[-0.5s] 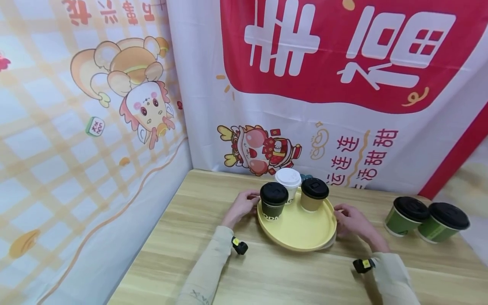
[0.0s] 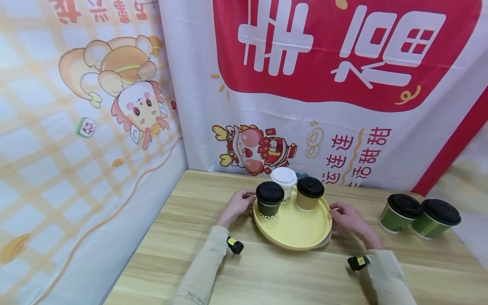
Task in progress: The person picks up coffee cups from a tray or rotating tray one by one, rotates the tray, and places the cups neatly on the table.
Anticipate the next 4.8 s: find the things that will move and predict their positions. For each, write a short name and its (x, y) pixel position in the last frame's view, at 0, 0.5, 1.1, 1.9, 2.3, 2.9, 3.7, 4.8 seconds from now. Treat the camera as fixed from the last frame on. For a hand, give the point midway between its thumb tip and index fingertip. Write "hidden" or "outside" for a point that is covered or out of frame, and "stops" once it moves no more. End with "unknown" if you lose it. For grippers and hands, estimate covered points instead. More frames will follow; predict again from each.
brown coffee cup with black lid: (309, 194) (309, 194) (309, 194) (309, 194) (309, 194) (312, 197) (313, 199) (316, 203)
white coffee cup with white lid: (284, 182) (284, 182) (284, 182) (284, 182) (284, 182) (288, 183) (290, 184) (294, 184)
left hand: (254, 194) (242, 191) (250, 212) (267, 233) (265, 234) (259, 229) (273, 234) (262, 232)

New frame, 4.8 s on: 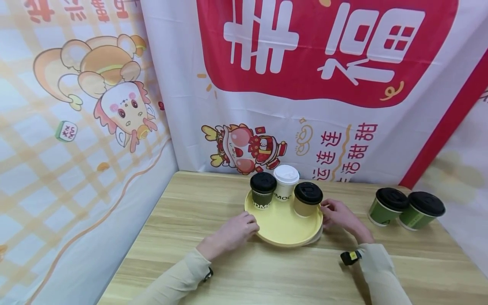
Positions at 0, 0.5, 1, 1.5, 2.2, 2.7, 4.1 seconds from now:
brown coffee cup with black lid: (307, 200) (307, 203) (308, 203) (308, 205) (309, 210) stops
white coffee cup with white lid: (285, 182) (288, 183) (289, 183) (290, 184) (296, 185) stops
left hand: (254, 231) (252, 228) (269, 240) (266, 239) (255, 232) (254, 215) (245, 190)

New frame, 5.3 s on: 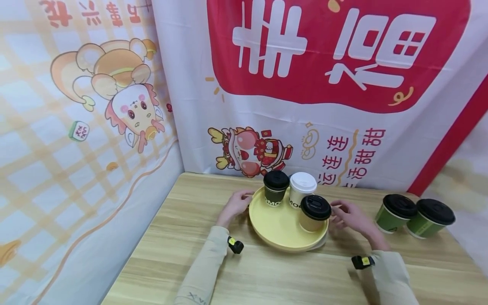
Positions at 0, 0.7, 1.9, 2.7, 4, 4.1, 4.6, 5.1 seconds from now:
brown coffee cup with black lid: (313, 214) (313, 214) (310, 215) (322, 211) (347, 208) (348, 208) (352, 211) (356, 212)
right hand: (327, 206) (316, 194) (302, 203) (321, 197) (352, 194) (352, 195) stops

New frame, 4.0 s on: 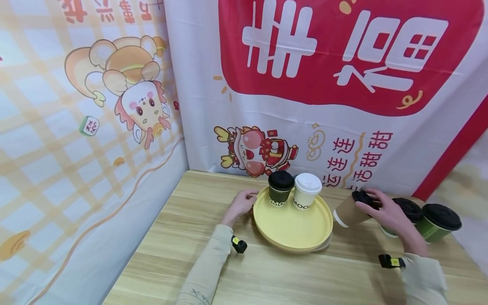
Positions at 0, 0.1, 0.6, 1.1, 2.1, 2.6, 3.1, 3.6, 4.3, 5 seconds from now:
brown coffee cup with black lid: (353, 210) (354, 210) (358, 213) (362, 214) (366, 214) stops
right hand: (358, 196) (358, 197) (356, 199) (356, 200) (362, 194) (345, 190) (332, 198) (327, 205) (324, 210) (325, 211)

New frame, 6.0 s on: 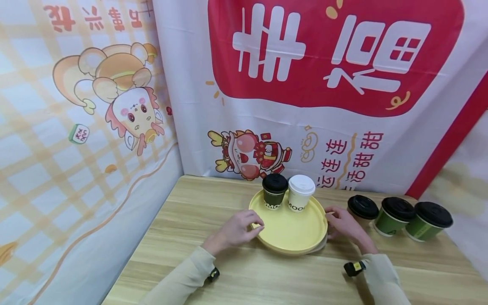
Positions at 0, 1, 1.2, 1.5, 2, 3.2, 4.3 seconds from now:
white coffee cup with white lid: (300, 193) (301, 194) (302, 194) (304, 195) (306, 196) (310, 200) (311, 203)
dark green lettered coffee cup with black lid: (274, 191) (275, 190) (276, 190) (278, 189) (280, 189) (285, 188) (288, 189)
left hand: (259, 228) (262, 241) (259, 238) (256, 235) (264, 233) (262, 239) (277, 247)

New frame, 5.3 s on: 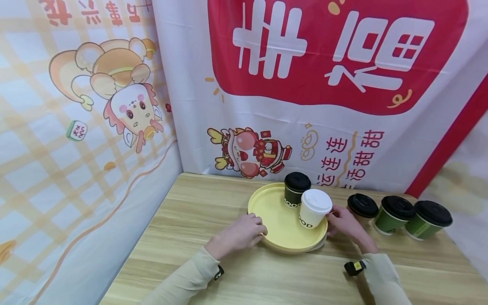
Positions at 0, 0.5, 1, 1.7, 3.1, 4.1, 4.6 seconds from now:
dark green lettered coffee cup with black lid: (296, 189) (296, 188) (297, 189) (302, 191) stops
left hand: (262, 237) (278, 242) (276, 245) (266, 240) (268, 233) (255, 192) (249, 194)

